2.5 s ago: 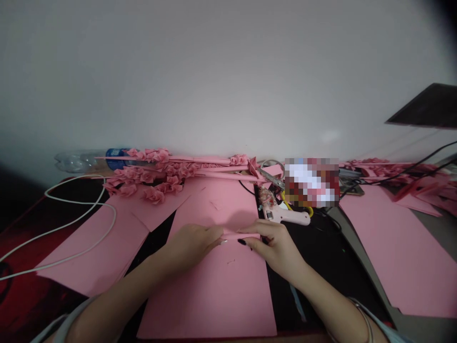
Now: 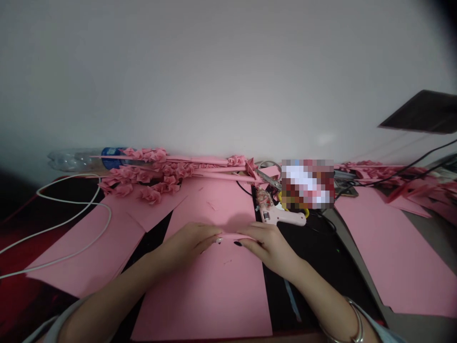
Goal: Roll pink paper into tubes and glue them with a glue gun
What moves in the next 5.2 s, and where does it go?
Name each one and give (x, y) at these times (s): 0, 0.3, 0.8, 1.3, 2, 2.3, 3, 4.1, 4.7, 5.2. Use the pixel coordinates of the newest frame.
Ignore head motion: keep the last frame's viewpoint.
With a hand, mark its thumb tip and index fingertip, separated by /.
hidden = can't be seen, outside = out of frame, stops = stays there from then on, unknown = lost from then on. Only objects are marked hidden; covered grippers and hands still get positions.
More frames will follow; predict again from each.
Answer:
rolled pink paper tube: (228, 235) (227, 236) (229, 239) (228, 239) (228, 243) (227, 246) (223, 244) (228, 251) (230, 249) (227, 256)
left hand: (221, 236)/(220, 245) (220, 236)/(217, 246) (222, 242)/(218, 245) (223, 239)/(215, 247) (227, 249)/(223, 249) (229, 254)/(221, 255) (227, 246)/(212, 250) (231, 257)/(226, 258) (229, 249)/(224, 259) (227, 257)/(223, 265)
right hand: (239, 240)/(234, 242) (239, 240)/(234, 243) (233, 246)/(230, 234) (236, 246)/(242, 250) (231, 250)/(243, 257) (235, 247)/(250, 262) (249, 241)/(238, 265) (247, 254)/(242, 267) (245, 247)/(238, 254) (242, 257)/(234, 262)

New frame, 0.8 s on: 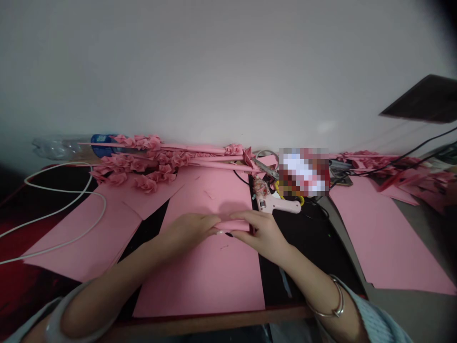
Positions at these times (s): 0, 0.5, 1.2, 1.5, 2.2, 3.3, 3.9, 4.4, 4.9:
rolled pink paper tube: (226, 226) (225, 226) (225, 230) (224, 232) (220, 231) (225, 237) (226, 235) (223, 241) (223, 246)
left hand: (219, 229)/(216, 232) (220, 226)/(213, 234) (224, 236)/(220, 236) (226, 240)/(218, 241) (224, 232)/(209, 236) (227, 242)/(223, 244) (226, 235)/(220, 245) (224, 242)/(220, 250) (226, 250)/(220, 255)
right hand: (230, 232)/(227, 221) (233, 232)/(239, 236) (227, 236)/(239, 243) (231, 233)/(246, 247) (245, 228)/(234, 249) (243, 239)/(238, 252) (241, 233)/(235, 240) (238, 242)/(231, 247) (238, 245)/(232, 252)

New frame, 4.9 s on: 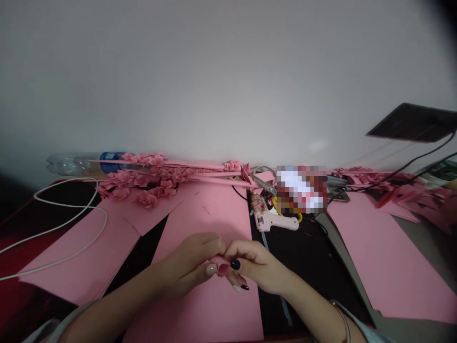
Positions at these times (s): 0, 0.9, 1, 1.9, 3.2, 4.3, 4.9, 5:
rolled pink paper tube: (218, 264) (218, 270) (218, 270) (217, 270) (219, 275) (218, 277) (221, 273) (221, 274)
left hand: (221, 268)/(215, 273) (222, 280)/(218, 283) (223, 281)/(218, 285) (223, 282)/(214, 283) (221, 267)/(211, 280) (221, 266)/(214, 286) (225, 264)/(220, 281) (226, 265)/(221, 281)
right hand: (233, 263)/(228, 270) (230, 271)/(227, 278) (229, 272)/(227, 279) (226, 277)/(227, 283) (228, 278)/(225, 283) (224, 281)/(221, 293) (228, 281)/(230, 287) (229, 280)/(230, 286)

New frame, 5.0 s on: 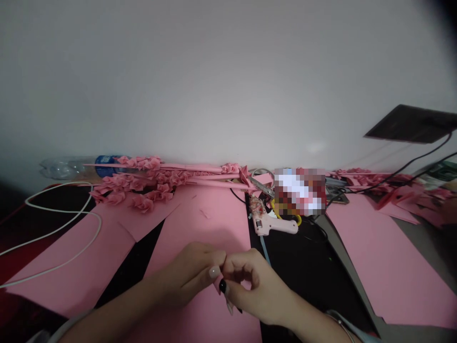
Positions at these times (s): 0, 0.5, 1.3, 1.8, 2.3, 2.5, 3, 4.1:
rolled pink paper tube: (218, 282) (215, 261) (218, 256) (218, 256) (219, 257) (219, 257) (220, 261) (216, 253)
left hand: (223, 273)/(217, 289) (216, 259)/(215, 271) (218, 262)/(213, 261) (220, 263)/(211, 264) (221, 263)/(209, 262) (221, 260)/(207, 261) (217, 260)/(206, 264) (217, 254)/(206, 258)
right hand: (226, 288)/(227, 295) (231, 267)/(227, 274) (228, 262)/(226, 266) (227, 261)/(224, 268) (226, 260)/(225, 267) (229, 259)/(223, 266) (232, 262)/(230, 279) (233, 255)/(223, 271)

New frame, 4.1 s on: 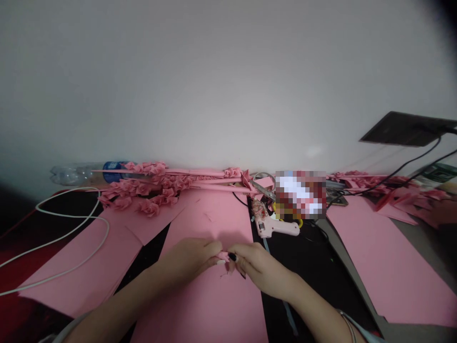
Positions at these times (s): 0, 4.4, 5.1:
rolled pink paper tube: (221, 255) (187, 222) (187, 222)
pink paper sheet: (100, 253) hidden (220, 245)
small pink paper rectangle: (151, 226) hidden (158, 197)
right hand: (237, 257)/(229, 272) (255, 243)/(255, 254) (250, 235)/(241, 236)

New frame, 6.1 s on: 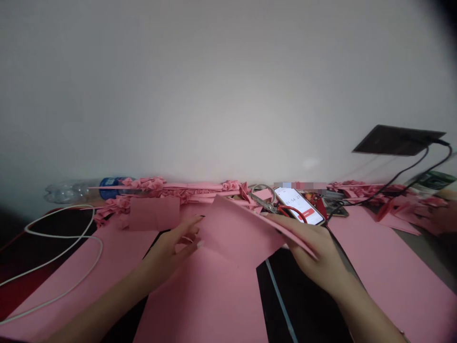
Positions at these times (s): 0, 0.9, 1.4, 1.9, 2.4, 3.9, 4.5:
rolled pink paper tube: (188, 227) (169, 234) stops
pink paper sheet: (239, 233) (224, 246) (221, 263) (222, 271) (222, 272) (215, 275) (216, 278)
left hand: (199, 239)/(201, 217) (205, 308)/(225, 263) (206, 299)/(220, 253) (195, 320)/(214, 270) (199, 311)/(221, 269) (187, 340)/(211, 276) (188, 339)/(210, 282)
right hand: (289, 233)/(268, 217) (246, 216)/(251, 222) (241, 225)/(248, 231) (243, 226)/(245, 233) (242, 225)/(243, 233) unknown

